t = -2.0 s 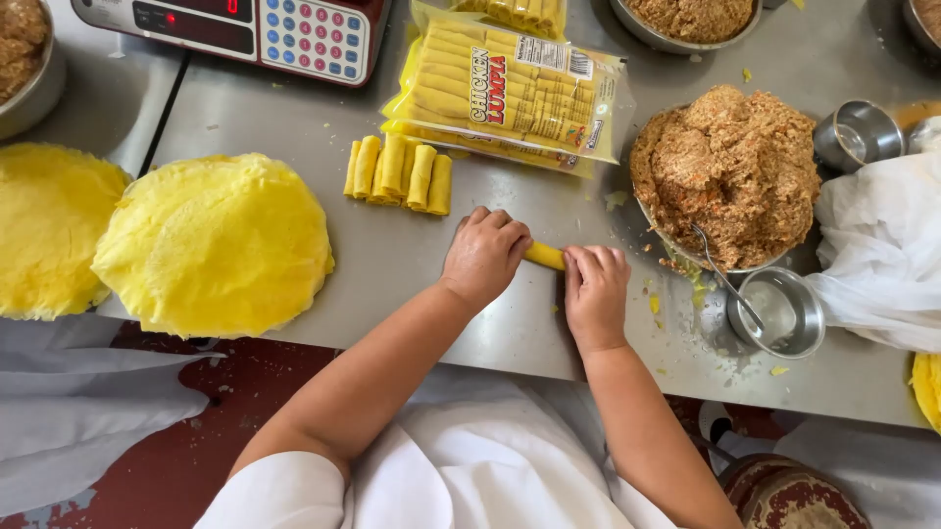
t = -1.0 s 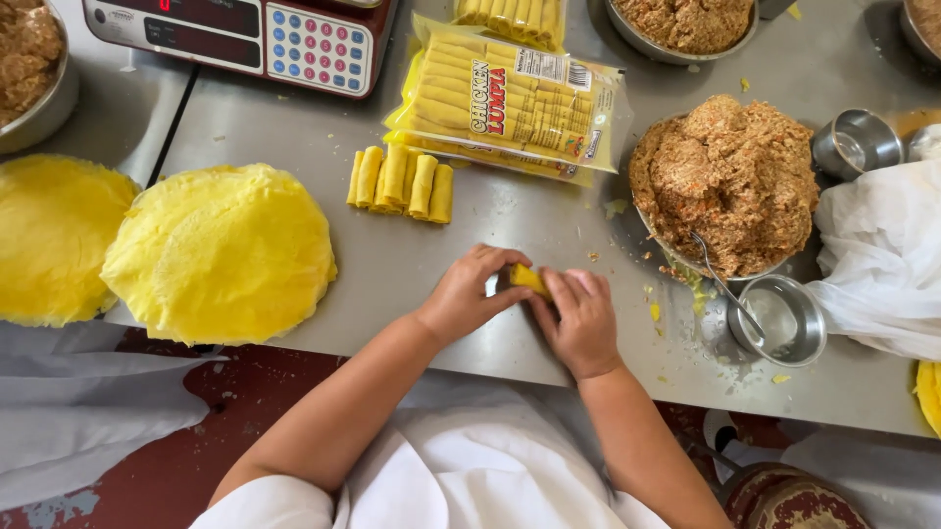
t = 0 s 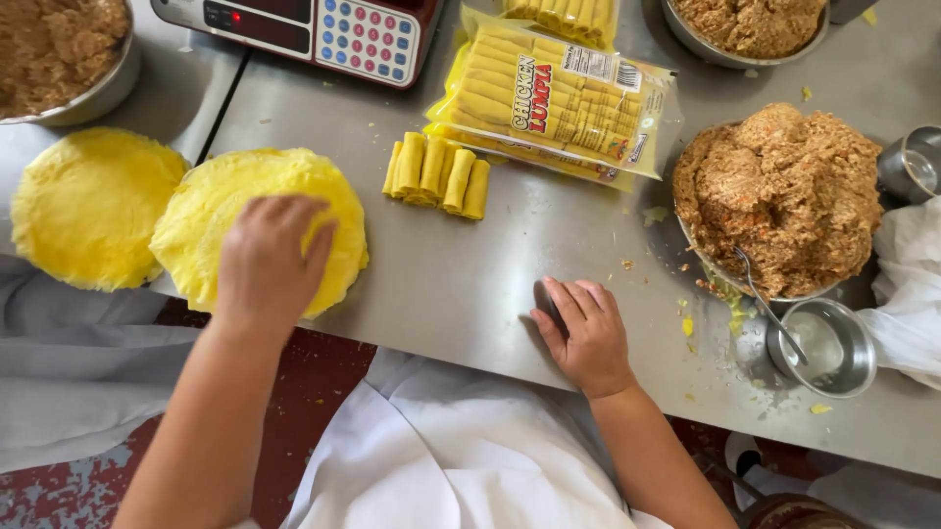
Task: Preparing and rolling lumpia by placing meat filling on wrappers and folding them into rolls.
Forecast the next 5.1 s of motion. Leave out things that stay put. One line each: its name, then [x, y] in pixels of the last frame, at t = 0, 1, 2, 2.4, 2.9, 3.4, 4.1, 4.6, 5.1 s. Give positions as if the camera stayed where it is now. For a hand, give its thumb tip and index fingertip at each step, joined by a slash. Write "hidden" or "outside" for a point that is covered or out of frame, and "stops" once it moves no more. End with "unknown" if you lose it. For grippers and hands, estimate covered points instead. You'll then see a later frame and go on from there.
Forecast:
yellow lumpia wrapper: [265, 220] [155, 191] [571, 289] [547, 330] [541, 327] [540, 328] [548, 328] stops
metal fork: [767, 307] [767, 307] [767, 307] [767, 307] [767, 307] [767, 307] [795, 292] [774, 275] [771, 296]
left hand: [331, 227]/[327, 204] [83, 203]/[88, 209] [524, 314]/[536, 305] [541, 342]/[543, 318] [543, 359]/[528, 283] [534, 370]/[525, 285] [505, 375]/[512, 363] stops
right hand: [533, 313]/[544, 280] [536, 309]/[546, 287] [601, 354]/[585, 332] [806, 323]/[840, 307] [555, 310]/[551, 278] [543, 335]/[581, 279] [814, 324]/[814, 292] [788, 305]/[777, 278] [786, 307]/[776, 296]

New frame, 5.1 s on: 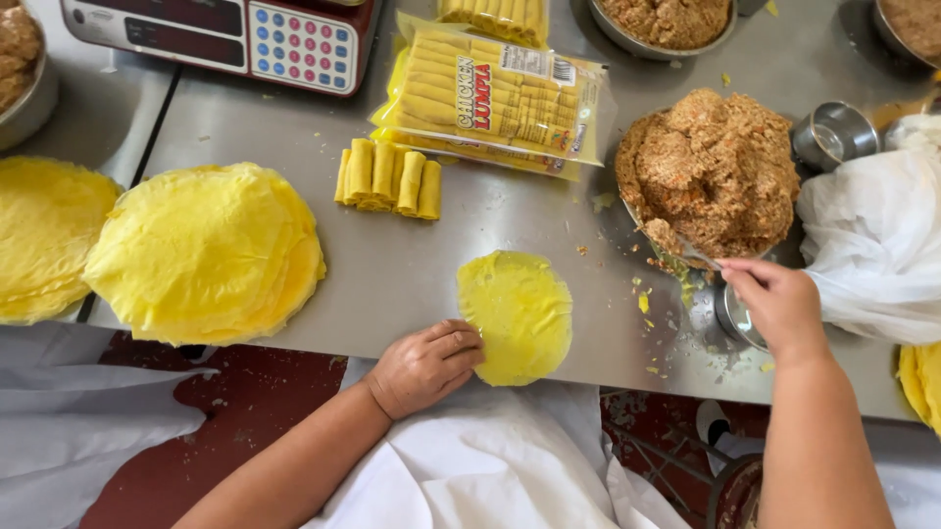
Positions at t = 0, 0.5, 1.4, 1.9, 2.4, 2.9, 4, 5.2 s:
yellow lumpia wrapper: [515, 317] [515, 317] [513, 308] [521, 288] [514, 292] [513, 290] [520, 285] [523, 283]
metal fork: [715, 264] [556, 350] [701, 261] [711, 275] stops
dollop of meat filling: [663, 235] [507, 333] [515, 332] hidden hidden hidden hidden hidden
left hand: [476, 362]/[482, 354] [472, 355]/[480, 350] [501, 341]/[499, 334] [517, 322]/[517, 294] [487, 311]/[483, 288] [484, 312]/[481, 310] [496, 306]/[495, 301] [512, 289]/[505, 288]
right hand: [729, 273]/[719, 264] [577, 368]/[564, 350] [704, 272]/[708, 247] [517, 325]/[525, 293] [548, 316]/[545, 308] [554, 321]/[552, 302] [542, 319]/[529, 300] [524, 314]/[534, 289]

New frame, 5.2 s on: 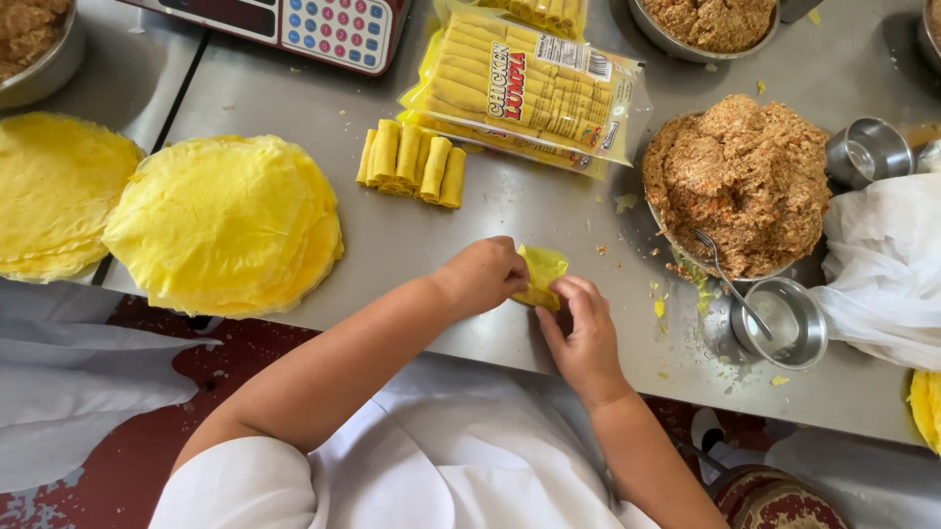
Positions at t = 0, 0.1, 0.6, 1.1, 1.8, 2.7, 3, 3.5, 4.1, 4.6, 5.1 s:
yellow lumpia wrapper: [540, 278] [540, 274] [541, 264] [543, 259] [543, 267] [428, 143] [417, 138] [420, 155] stops
yellow lumpia wrapper: hidden hidden hidden hidden hidden hidden hidden [226, 221] [226, 218] [50, 194] [506, 343]
left hand: [527, 283]/[521, 282] [527, 280]/[517, 278] [527, 267]/[524, 261] [527, 257]/[530, 248] [538, 273]/[540, 260] [445, 168]/[435, 136] [428, 131]/[419, 117] [265, 252]/[249, 228] [297, 230]/[277, 222] outside [521, 274]/[531, 279]
right hand: [539, 309]/[552, 285] [544, 307]/[548, 295] [564, 293]/[553, 277] [562, 273]/[559, 254] [545, 280]/[553, 259] [510, 296]/[516, 268] [509, 295]/[515, 271] [505, 301]/[509, 279] [502, 300]/[507, 281] [506, 300]/[507, 281] [547, 321]/[540, 295]

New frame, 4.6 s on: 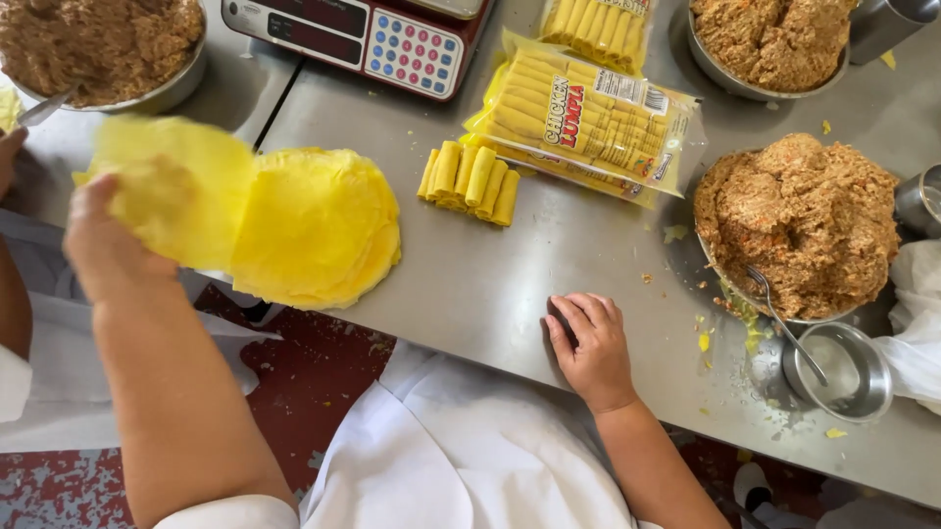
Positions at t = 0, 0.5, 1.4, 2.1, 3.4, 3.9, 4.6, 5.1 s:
yellow lumpia wrapper: [174, 191] [550, 357] [583, 331] [570, 329] [582, 328] stops
metal fork: [785, 326] [785, 326] [785, 326] [785, 326] [781, 311] [682, 360] [627, 365] [744, 324]
dollop of meat filling: hidden hidden hidden hidden [757, 276] [640, 327] [575, 350] [576, 349]
left hand: [112, 173]/[130, 171] [570, 292]/[579, 298] [528, 364]/[545, 363] [538, 369]/[540, 363] [534, 365]/[546, 359] [535, 360]/[539, 357] [534, 366]/[540, 359] [537, 359]/[550, 355]
right hand: [550, 318]/[553, 300] [591, 340]/[585, 315] [826, 357]/[853, 343] [572, 333]/[592, 277] [794, 331]/[786, 309] [689, 392]/[687, 373] [653, 390]/[638, 369] [761, 341]/[747, 311]

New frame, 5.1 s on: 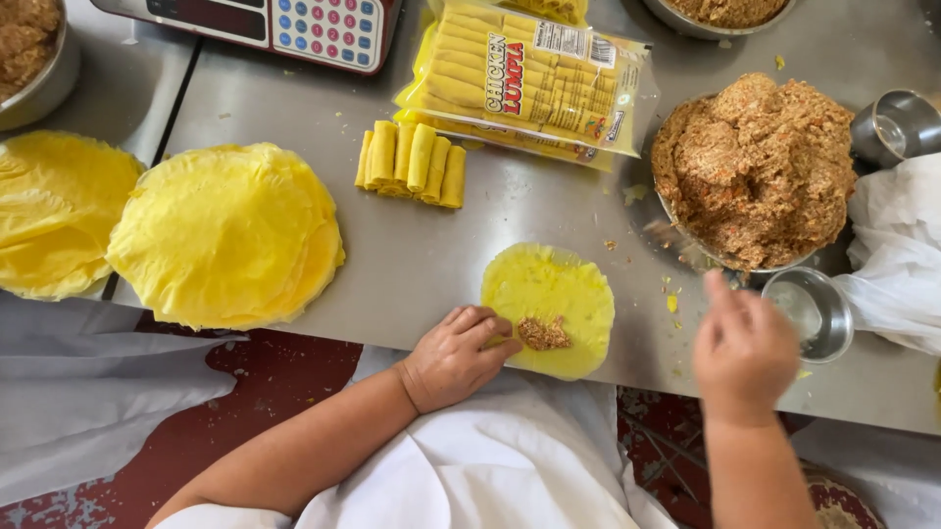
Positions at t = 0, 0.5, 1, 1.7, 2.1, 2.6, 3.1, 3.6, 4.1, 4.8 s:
yellow lumpia wrapper: [547, 310] [553, 288] [549, 291] [555, 283] [555, 282] [557, 284] [559, 285] [560, 274] [557, 264] [561, 260]
metal fork: [712, 285] [761, 273] stops
left hand: [505, 349]/[519, 343] [543, 304]/[545, 272] [521, 318]/[519, 300] [530, 308]/[539, 300] [547, 314]/[551, 305] [546, 306]/[556, 288] [547, 304]/[554, 294] [550, 292]/[549, 277] [551, 270]/[551, 252] [563, 268]/[564, 250]
right hand: [729, 299]/[714, 271] [589, 330]/[593, 301] [578, 329]/[575, 318] [578, 333]/[566, 316] [562, 341]/[547, 319] [556, 320]/[575, 284] [549, 322]/[562, 283] [578, 305]/[571, 289] [578, 279]/[579, 263] [561, 274]/[574, 252]

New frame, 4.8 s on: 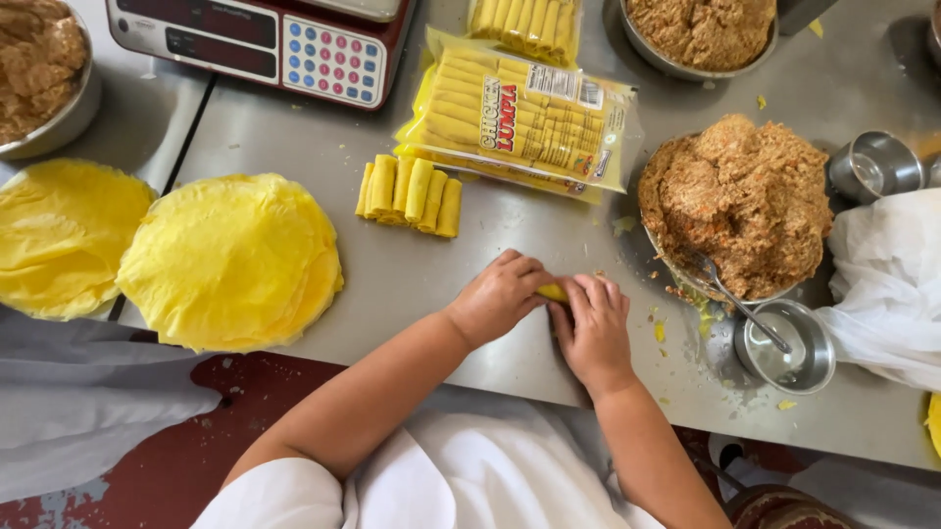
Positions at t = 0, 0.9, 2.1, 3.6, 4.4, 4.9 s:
yellow lumpia wrapper: [548, 289] [403, 168] [391, 179] stops
yellow lumpia wrapper: hidden [217, 248] [203, 252] [532, 327] stops
left hand: [550, 298]/[552, 280] [415, 175]/[399, 150] [160, 215]/[164, 217] [521, 355]/[520, 325] [515, 379]/[507, 307] [501, 384]/[493, 386]
right hand: [549, 304]/[560, 283] [492, 320]/[494, 289] [483, 324]/[485, 304] [737, 351]/[771, 348] [523, 319]/[542, 265] [739, 316]/[748, 307]

